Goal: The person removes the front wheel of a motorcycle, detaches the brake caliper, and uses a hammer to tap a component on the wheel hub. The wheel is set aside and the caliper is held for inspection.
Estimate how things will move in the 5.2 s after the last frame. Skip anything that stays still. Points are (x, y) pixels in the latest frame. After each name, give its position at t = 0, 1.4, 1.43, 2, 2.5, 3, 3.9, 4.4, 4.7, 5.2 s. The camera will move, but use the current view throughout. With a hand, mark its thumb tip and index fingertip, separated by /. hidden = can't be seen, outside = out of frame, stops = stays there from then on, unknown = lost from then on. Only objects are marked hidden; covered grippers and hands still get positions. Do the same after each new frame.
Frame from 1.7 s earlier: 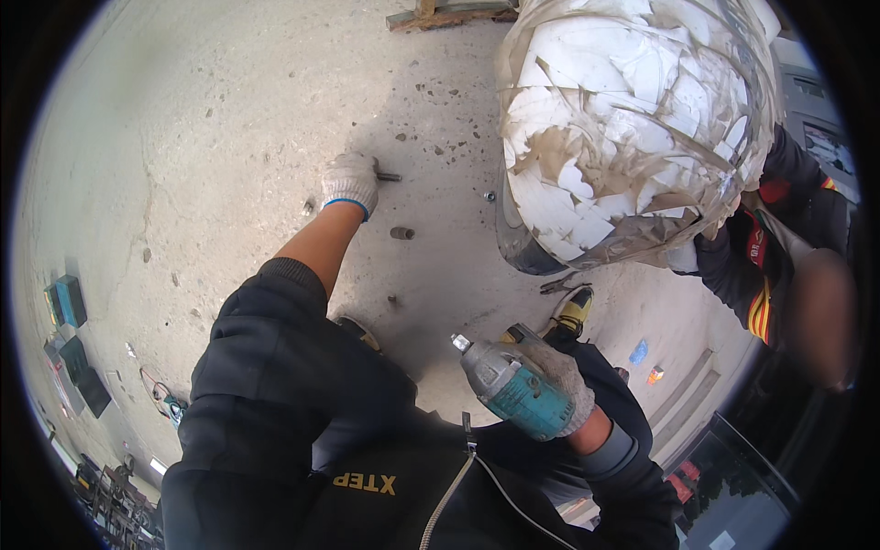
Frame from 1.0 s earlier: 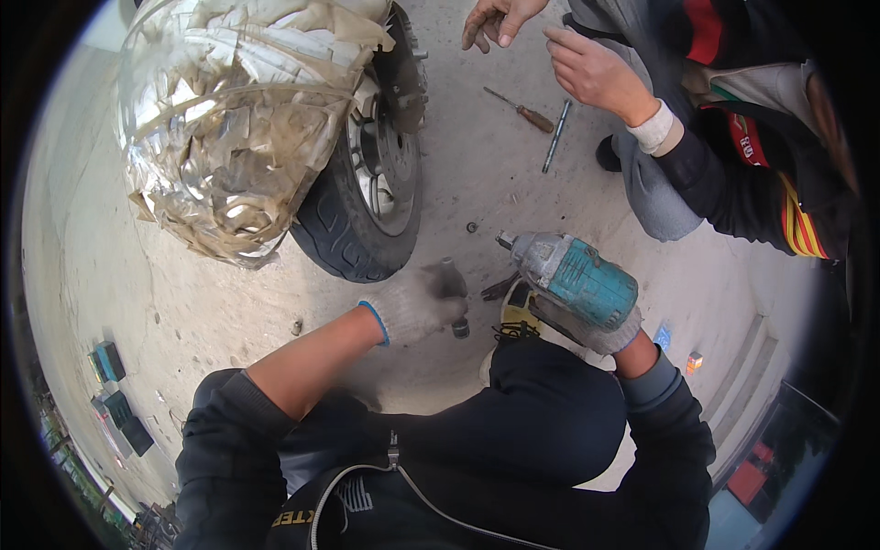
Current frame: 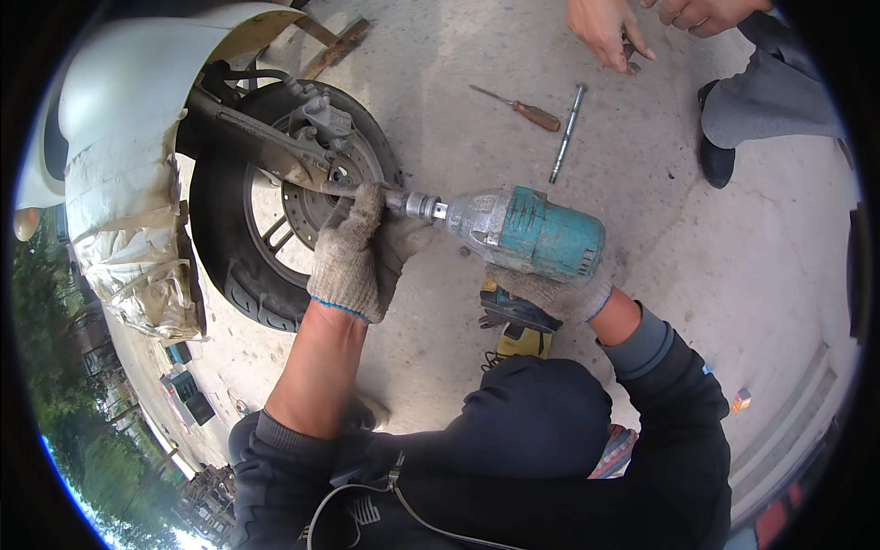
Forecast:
teal cordless impact wrench: (531, 238) (522, 150) (521, 146) (537, 154) (532, 152) (514, 144) (497, 133) (491, 123) (493, 122) (497, 116)
long metal socket bit: (385, 197) (389, 153) (388, 152) (393, 151) (392, 148) (384, 141) (372, 127) stops
left hand: (365, 190)/(386, 190) (244, 264)/(206, 247) (245, 263)/(206, 247) (245, 262)/(208, 251) (246, 261)/(209, 250) (253, 259)/(206, 248) (255, 251)/(198, 244) (509, 275)/(501, 248) (515, 279)/(502, 248) (520, 274)/(504, 240)
right hand: (499, 284)/(483, 249) (495, 197)/(486, 174) (497, 189)/(486, 167) (504, 184)/(491, 150) (500, 204)/(491, 176) (494, 197)/(485, 180) (477, 174)/(462, 175) (475, 166)/(470, 180) (478, 169)/(466, 170) (478, 168)/(468, 165)

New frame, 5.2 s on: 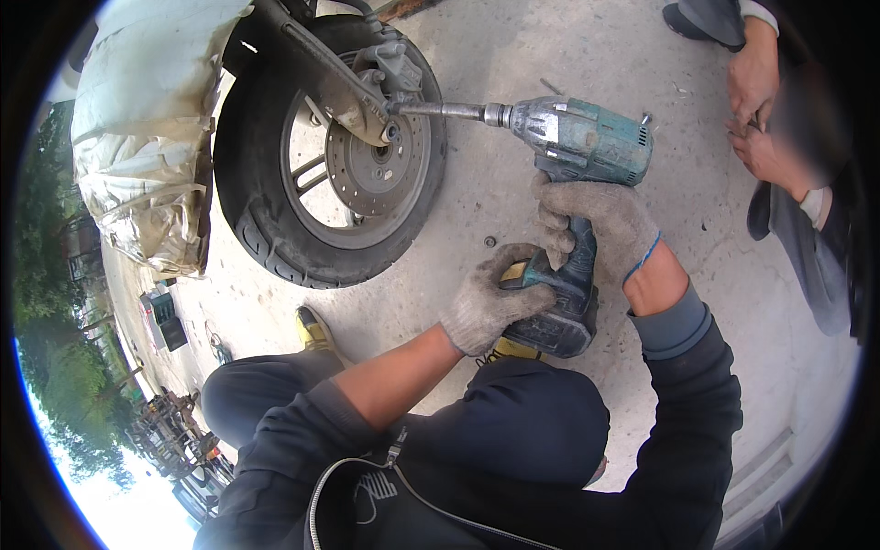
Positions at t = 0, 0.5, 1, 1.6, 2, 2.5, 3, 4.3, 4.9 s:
teal cordless impact wrench: (579, 148) (601, 183) (584, 128) (577, 113) (577, 112) (576, 111) (580, 109) (620, 200) (631, 194)
long metal socket bit: (451, 110) (469, 128) (450, 85) (443, 77) (437, 73) (439, 76) (440, 76) (536, 163) hidden
left hand: (549, 298)/(539, 258) (457, 130)/(488, 122) (431, 73)/(449, 76) (548, 218)/(555, 209) (549, 232)/(567, 225) (542, 219)/(562, 226) (549, 226)/(562, 226) (338, 265)/(301, 218) (280, 167)/(252, 142)
right hand: (548, 193)/(536, 184) (569, 218)/(552, 200) (550, 170)/(532, 161) (549, 158)/(532, 152) (543, 149)/(545, 165) (547, 151)/(537, 161) (548, 153)/(534, 149) (599, 222)/(589, 219) (488, 123)/(505, 102)

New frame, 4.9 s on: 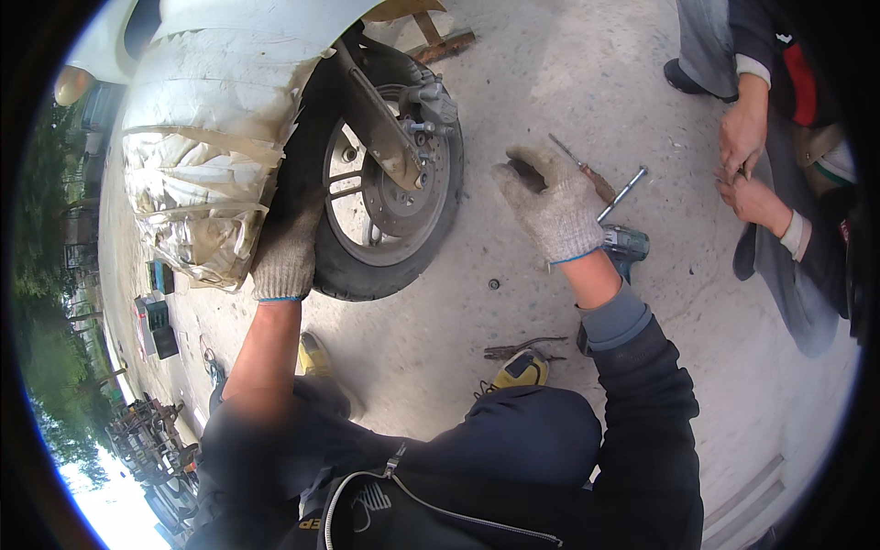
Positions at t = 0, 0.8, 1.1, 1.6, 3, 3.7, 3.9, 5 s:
silver brake caliper: (432, 103) (430, 93) (438, 84) (482, 132) (462, 149) (455, 153) (451, 163) (444, 170)
motorcycle front wheel with brake disc: (374, 179) (379, 174) (376, 175) (378, 178) (370, 186) (338, 182) stops
left hand: (315, 196)/(287, 167) (304, 191)/(283, 158) (296, 199)/(273, 169) (302, 215)/(284, 183) (312, 230)/(282, 198) (391, 108)/(467, 112) (390, 115)/(461, 118) (397, 113)/(471, 118)
right hand: (504, 176)/(520, 157) (443, 107)/(480, 86) (422, 98)/(448, 69) (450, 112)/(476, 105) (451, 75)/(430, 108) (500, 117)/(503, 102) (631, 188)/(629, 188) (586, 258)/(589, 240)

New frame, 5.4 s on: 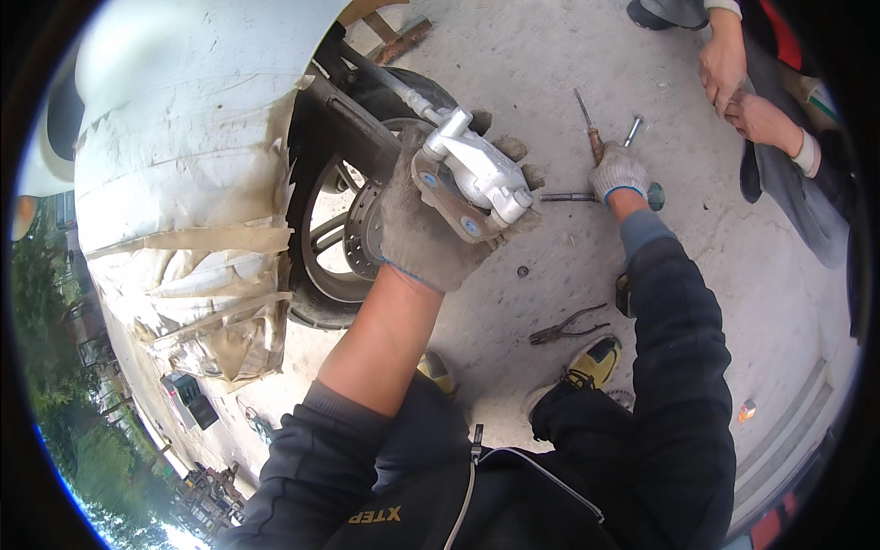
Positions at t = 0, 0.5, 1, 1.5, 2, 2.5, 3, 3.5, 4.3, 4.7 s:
silver brake caliper: (472, 176) (499, 157) (503, 156) (498, 159) (487, 165) (494, 167) (496, 168) (494, 166) (502, 160) (509, 150)
wooden-handled screwdriver: (593, 133) (644, 277) (563, 288) (540, 286) (528, 283) (532, 279) (528, 275) (525, 272) (557, 267) (560, 259)
left hand: (401, 134)/(471, 120) (423, 119)/(488, 105) (428, 116)/(489, 101) (429, 116)/(488, 105) (424, 120)/(483, 111) (407, 117)/(497, 115) (417, 119)/(485, 102) (422, 115)/(484, 105) (426, 106)/(494, 98) (440, 104)/(496, 97)
right hand: (600, 150)/(610, 155) (651, 294)/(656, 274) (591, 341)/(617, 285) (580, 333)/(585, 291) (530, 317)/(547, 300) (538, 308)/(556, 280) (534, 308)/(551, 286) (536, 316)/(535, 287) (573, 301)/(577, 283) (564, 296)/(578, 277)

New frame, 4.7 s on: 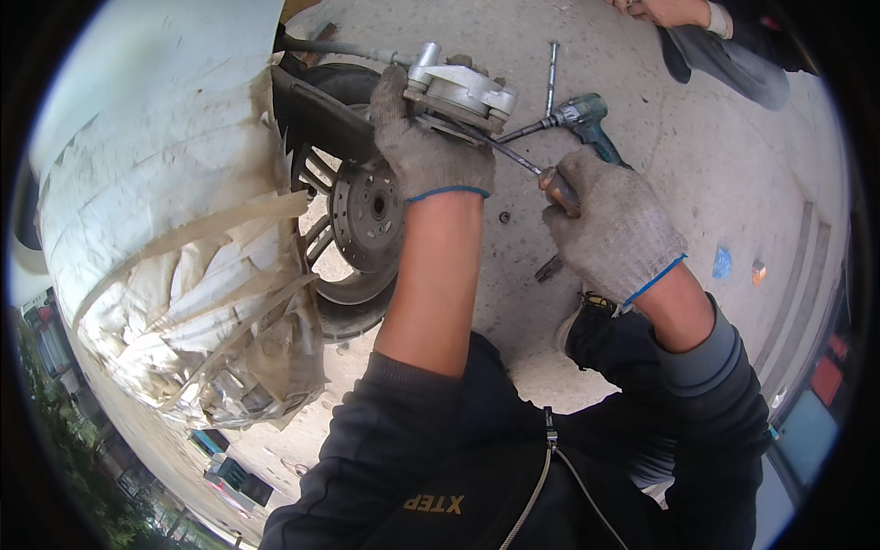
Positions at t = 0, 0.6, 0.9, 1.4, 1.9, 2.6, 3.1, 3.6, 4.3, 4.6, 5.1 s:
silver brake caliper: (459, 96) (455, 107) (453, 108) (457, 106) (452, 106) (435, 134) (433, 140) (443, 132) (463, 98) (465, 90) (460, 95)
wooden-handled screwdriver: (543, 175) (596, 182) (534, 163) hidden hidden hidden hidden hidden hidden hidden hidden
left hand: (382, 77)/(431, 55) (361, 89)/(430, 56) (371, 90)/(435, 53) (376, 93)/(434, 59) (360, 96)/(433, 60) (356, 113)/(397, 83) (356, 121)/(394, 86) (363, 108)/(424, 74) (359, 93)/(431, 48) (376, 80)/(434, 41) (360, 90)/(437, 46)
right hand: (560, 207)/(565, 187) (604, 204)/(609, 184) (552, 175)/(570, 112) (480, 157)/(484, 117) (472, 173)/(487, 116) (468, 202)/(480, 134) (469, 207)/(482, 145) (474, 194)/(506, 123) (500, 143)/(525, 77) (508, 118)/(531, 66) (513, 134)/(517, 82)

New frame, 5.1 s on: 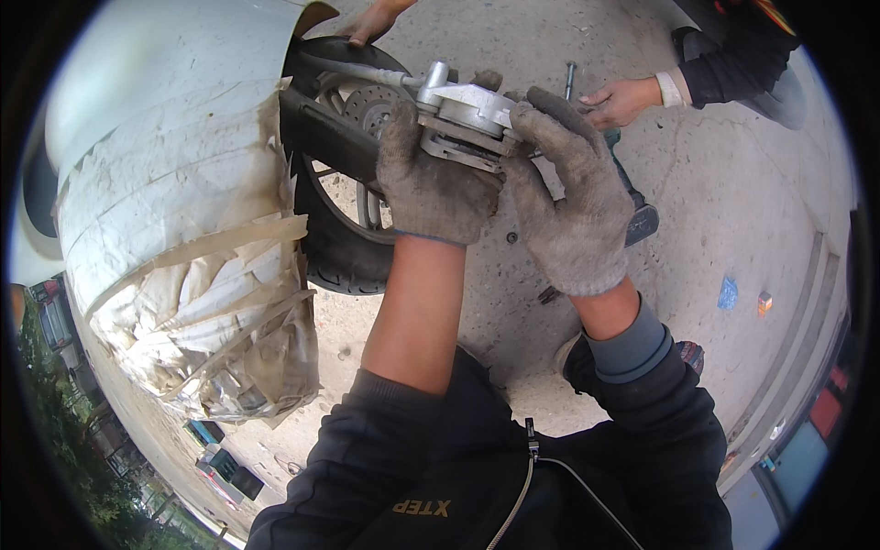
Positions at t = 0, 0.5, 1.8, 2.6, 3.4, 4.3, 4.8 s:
silver brake caliper: (467, 120) (464, 125) (462, 140) (466, 142) (450, 148) (460, 121) (452, 133)
motorcycle front wheel with brake disc: (352, 170) (352, 170) (352, 170) (352, 170) hidden (340, 169) (489, 253)
left hand: (373, 109)/(449, 69) (368, 112)/(443, 70) (372, 111)/(453, 82) (406, 128)/(469, 79) (349, 120)/(441, 77) (445, 149)/(450, 88) (395, 134)/(447, 81)
right hand: (518, 160)/(523, 110) (506, 172)/(528, 115) (542, 235)/(581, 183) (521, 107)/(519, 91) (533, 175)/(525, 96) (381, 320)/(373, 285) (414, 359)/(405, 309)

